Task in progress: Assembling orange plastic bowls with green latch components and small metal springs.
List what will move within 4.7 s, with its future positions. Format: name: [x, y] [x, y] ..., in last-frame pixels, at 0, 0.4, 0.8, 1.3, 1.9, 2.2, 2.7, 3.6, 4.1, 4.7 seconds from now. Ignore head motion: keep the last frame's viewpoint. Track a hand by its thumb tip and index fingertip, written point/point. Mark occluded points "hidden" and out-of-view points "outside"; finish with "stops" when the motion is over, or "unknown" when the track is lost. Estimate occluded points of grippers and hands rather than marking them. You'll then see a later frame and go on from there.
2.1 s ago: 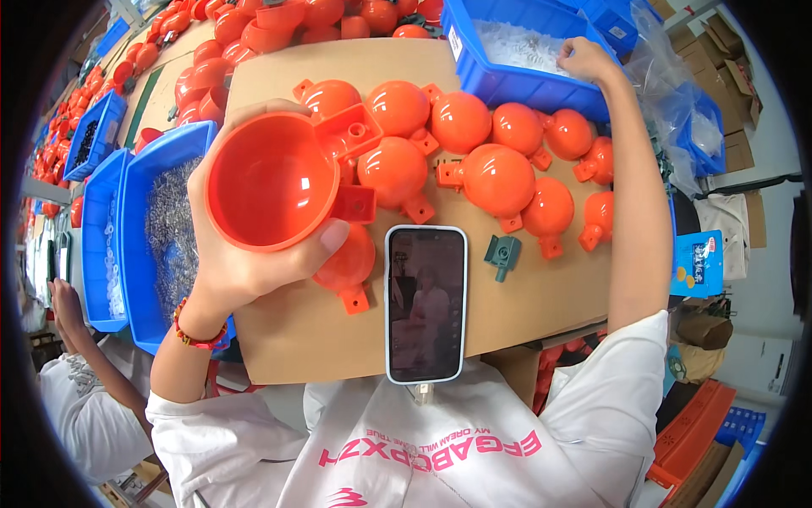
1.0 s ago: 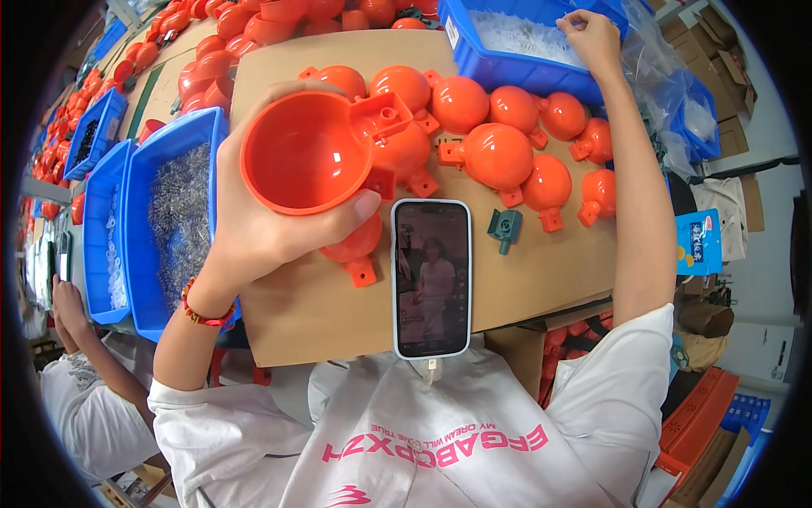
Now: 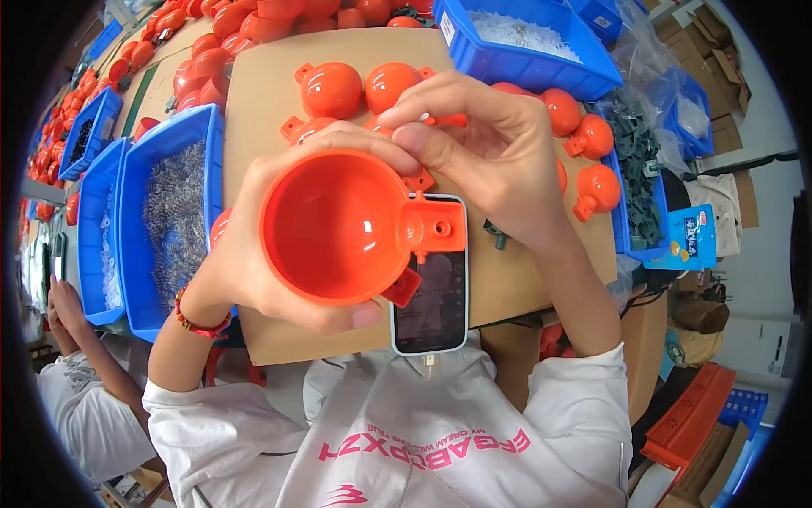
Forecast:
stacked pair of orange bowls: [337, 227] [356, 213] [362, 222] [369, 233] [356, 232] [344, 234] [335, 235] [321, 206] [324, 210] [295, 197]
small white plastic pin: [502, 135] [479, 219] [476, 219] [457, 217] [450, 219] [446, 221] [440, 223] [422, 158] [424, 162] [386, 132]
small white plastic pin: [426, 118] [392, 113] [398, 122] [408, 131] [394, 123] [395, 123] [456, 155] [415, 235] hidden hidden
left hand: [370, 338]/[393, 185] [385, 286]/[400, 148] [388, 283]/[408, 152] [390, 293]/[410, 166] [384, 288]/[394, 161] [378, 318]/[391, 169] [372, 333]/[385, 168] [378, 329]/[349, 126] [384, 320]/[354, 138] [362, 316]/[302, 109]
right hand: [406, 128]/[386, 116] [511, 198]/[504, 152] [506, 243]/[489, 222] [482, 227]/[466, 214] [443, 208]/[434, 177] [456, 194]/[429, 157] [485, 168]/[470, 139] [436, 247]/[426, 231] [417, 239]/[415, 228] [396, 244]/[412, 197]

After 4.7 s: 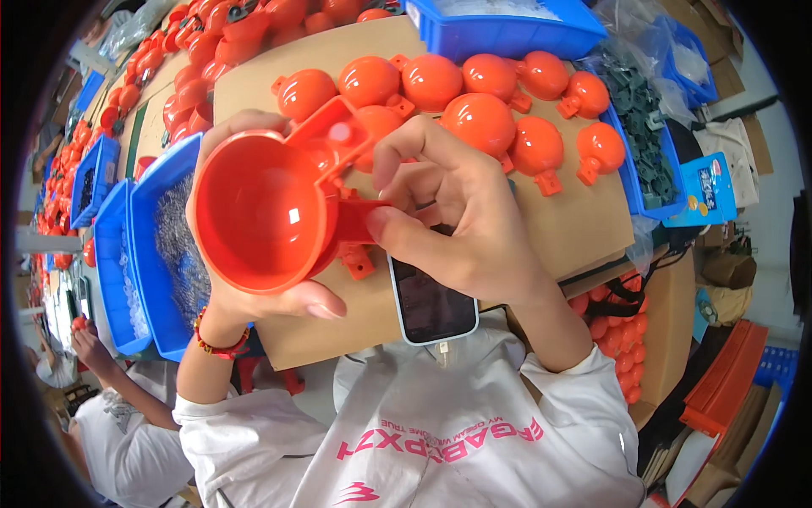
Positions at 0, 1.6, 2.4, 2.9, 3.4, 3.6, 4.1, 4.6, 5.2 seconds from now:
stacked pair of orange bowls: [266, 212] [252, 194] [327, 266] [339, 277] [333, 268] [324, 267] [316, 267] [326, 261] [323, 261]
small metal spring: hidden hidden hidden [391, 202] [385, 187] [390, 184] stops
left hand: [342, 315]/[264, 128] [311, 253]/[260, 138] [354, 375]/[388, 217] [363, 365]/[396, 237] [362, 357]/[388, 222] [354, 364]/[382, 226] [336, 373]/[370, 237] [351, 362]/[379, 228] [349, 360]/[377, 228]
right hand: [371, 239]/[380, 190] [479, 25]/[456, 13] [456, 159]/[410, 142] [410, 174]/[377, 172] [397, 165]/[411, 180] [404, 169]/[401, 172] [402, 177]/[401, 186] [404, 172]/[410, 176] [410, 174]/[406, 177]

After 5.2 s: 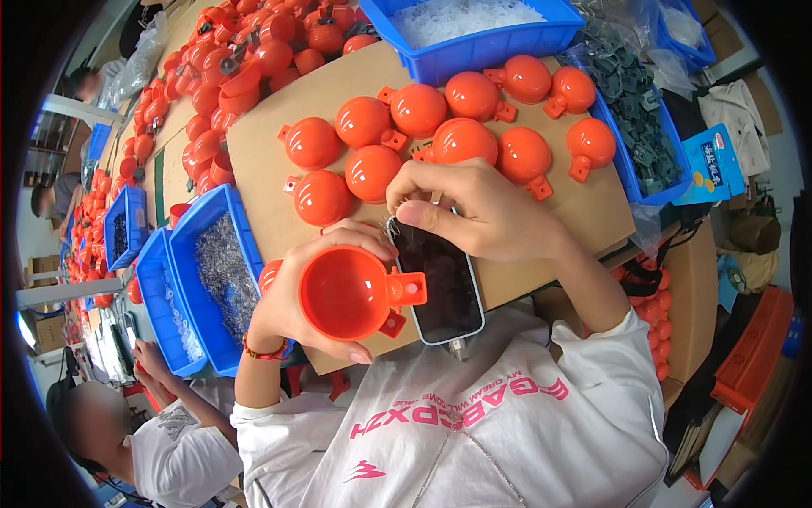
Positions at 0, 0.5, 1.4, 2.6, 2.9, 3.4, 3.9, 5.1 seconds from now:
stacked pair of orange bowls: [345, 292] [345, 288] [344, 281] [316, 243] [304, 236] [307, 234] [313, 240] [328, 236]
small metal spring: [393, 227] [433, 241] [411, 266] [370, 196] [355, 186] [358, 186] [365, 194] [388, 195]
small metal spring: hidden hidden [379, 217] [375, 244] [375, 250] [376, 253] [381, 268] [385, 259]
right hand: [403, 217]/[403, 216] [452, 231]/[433, 216] [392, 225]/[367, 207] [407, 268]/[387, 255] [424, 253]/[386, 235] outside [512, 225]/[516, 185] [480, 238]/[489, 202]

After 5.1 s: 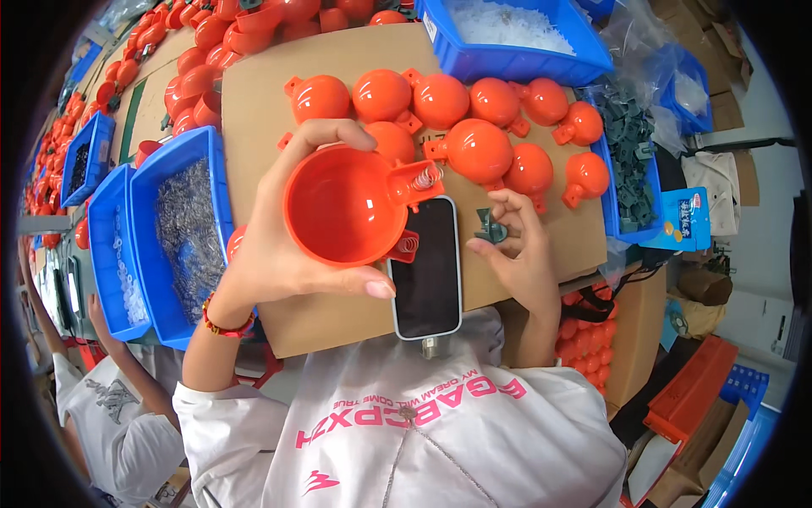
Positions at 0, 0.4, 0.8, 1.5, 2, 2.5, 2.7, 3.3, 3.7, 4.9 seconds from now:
stacked pair of orange bowls: [345, 207] [438, 191] [428, 184] [422, 188] [418, 187] [391, 172] [382, 171] [386, 183] [384, 176] [384, 155]
green plastic latch: [491, 227] [565, 198] [558, 180] [508, 177] [489, 173] [486, 178] [481, 180] [483, 187] [472, 149] [464, 115]
small metal spring: [425, 178] [509, 186] [496, 177] [477, 185] hidden hidden hidden hidden hidden hidden
small metal spring: [407, 245] [479, 243] hidden hidden hidden [443, 239] [442, 241] [437, 274] [435, 259] [433, 235]
left hand: [392, 296]/[362, 148] [470, 279]/[457, 134] [455, 254]/[439, 131] [452, 253]/[432, 146] [452, 253]/[429, 146] [434, 240]/[414, 120] [417, 244]/[393, 123] [417, 258]/[390, 144] [417, 246]/[374, 131] [416, 201]/[380, 114]
right hand: [471, 240]/[487, 207] [540, 227]/[560, 157] [534, 209]/[554, 142] [489, 214]/[487, 147] [477, 200]/[468, 149] [459, 200]/[442, 146] [450, 198]/[433, 157] [451, 213]/[437, 187] [600, 129]/[613, 87] [545, 241]/[552, 229]

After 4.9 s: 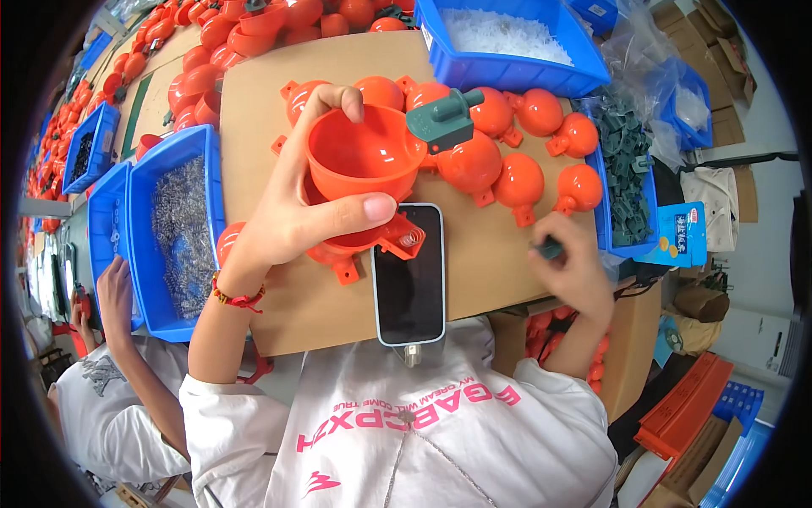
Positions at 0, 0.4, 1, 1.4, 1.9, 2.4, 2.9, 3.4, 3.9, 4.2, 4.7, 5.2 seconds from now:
stacked pair of orange bowls: [364, 159] [371, 164] [397, 177] [403, 175] [405, 175] [405, 176] [392, 167] [332, 137] [337, 137] [362, 112] hidden hidden
green plastic latch: [441, 121] [448, 127] [459, 147] [455, 143] [453, 140] [448, 142] [437, 132] [386, 73] [396, 75] [432, 69] hidden hidden
green plastic latch: [549, 249] [484, 255] [458, 254] [450, 248] [448, 244] [443, 242] [432, 229] [395, 189] [400, 197] [409, 175] hidden hidden
left hand: [391, 204]/[364, 119] [398, 212]/[370, 125] [428, 234]/[394, 141] [428, 230]/[398, 137] [434, 219]/[400, 139] [436, 218]/[399, 141] [429, 206]/[385, 138] [351, 103]/[324, 93] [348, 106]/[327, 102] [401, 102]/[358, 81] unknown
right hand: [533, 252]/[540, 240] [486, 261]/[485, 231] [444, 285]/[449, 230] [431, 269]/[444, 221] [428, 262]/[444, 218] [423, 254]/[440, 216] [414, 246]/[424, 202] [378, 204]/[369, 164] [381, 209]/[369, 178] [425, 200]/[447, 139] [510, 151]/[516, 114] [558, 123]/[546, 108]

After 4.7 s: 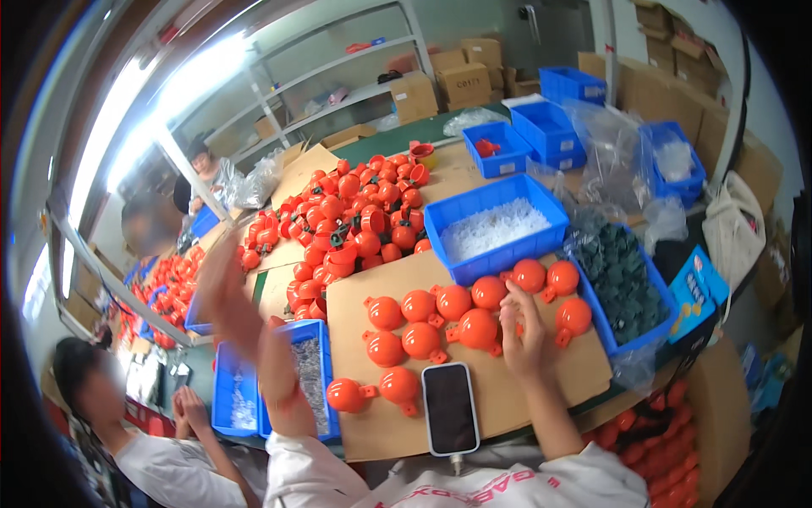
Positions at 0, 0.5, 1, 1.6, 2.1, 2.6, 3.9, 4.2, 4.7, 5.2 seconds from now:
orange plastic bowl: [345, 395] [345, 395] [345, 395] [345, 395] [368, 377] [389, 317] [359, 306] [393, 289] [390, 331] [387, 323]
orange plastic bowl: [400, 385] [400, 385] [400, 385] [400, 385] [400, 385] [400, 385] [394, 343] [390, 342] [401, 335] [386, 341]
right hand: [506, 308]/[508, 284] [545, 276]/[539, 269] [545, 273]/[539, 267] [505, 306]/[502, 302] [488, 351]/[484, 350] [430, 381]/[421, 358] [396, 341]/[384, 311] [394, 348]/[361, 326] [401, 335]/[365, 300] [414, 344]/[411, 325]

